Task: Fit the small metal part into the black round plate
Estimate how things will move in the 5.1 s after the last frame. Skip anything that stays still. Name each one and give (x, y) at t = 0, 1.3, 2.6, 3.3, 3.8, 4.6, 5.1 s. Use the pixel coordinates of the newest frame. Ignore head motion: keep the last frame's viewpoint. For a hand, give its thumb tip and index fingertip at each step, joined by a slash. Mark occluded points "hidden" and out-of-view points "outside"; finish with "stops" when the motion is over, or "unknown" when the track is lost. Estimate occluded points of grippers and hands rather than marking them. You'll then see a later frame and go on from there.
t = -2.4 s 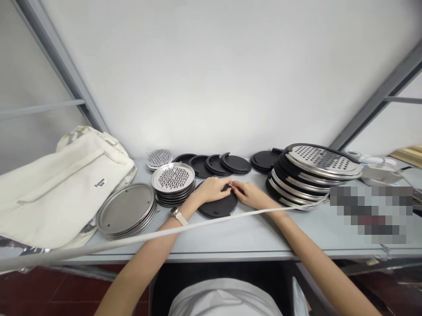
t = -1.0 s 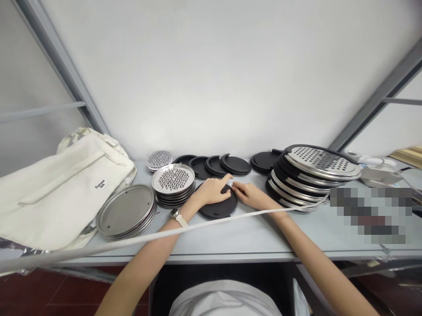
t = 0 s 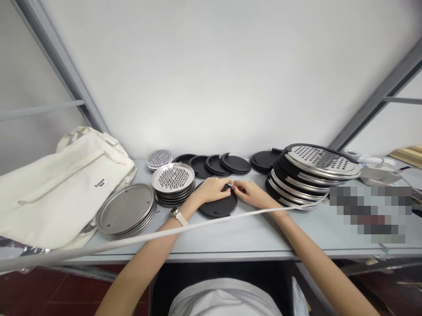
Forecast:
right hand: (233, 187)/(234, 194) (232, 186)/(230, 190) (231, 186)/(229, 192) (230, 184)/(229, 191) (232, 185)/(228, 188) (230, 184)/(230, 191) (230, 185)/(229, 191)

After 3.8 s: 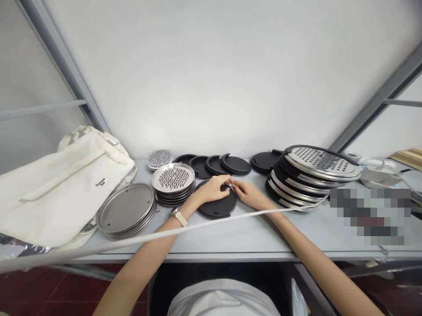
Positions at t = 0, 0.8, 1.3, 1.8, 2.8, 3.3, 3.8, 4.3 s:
left hand: (228, 189)/(234, 186) (227, 190)/(224, 191) (229, 189)/(233, 181) (229, 189)/(233, 181) (229, 191)/(229, 181) stops
right hand: (232, 186)/(228, 189) (230, 185)/(230, 192) (230, 186)/(229, 192) (230, 185)/(233, 195) (232, 187)/(232, 194) (233, 187)/(232, 194) (233, 187)/(236, 196) (233, 187)/(239, 194)

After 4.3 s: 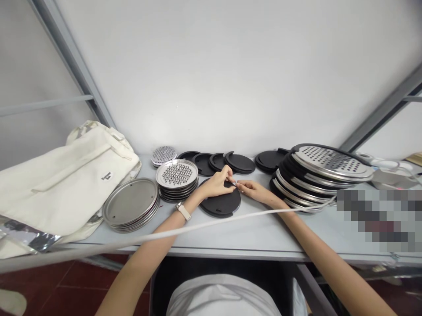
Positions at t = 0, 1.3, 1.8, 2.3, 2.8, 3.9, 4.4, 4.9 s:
left hand: (233, 189)/(232, 178) (234, 186)/(238, 180) (232, 187)/(227, 185) (233, 190)/(231, 189) (238, 190)/(238, 181) (238, 189)/(238, 181) (237, 189)/(237, 182) (235, 188)/(237, 185)

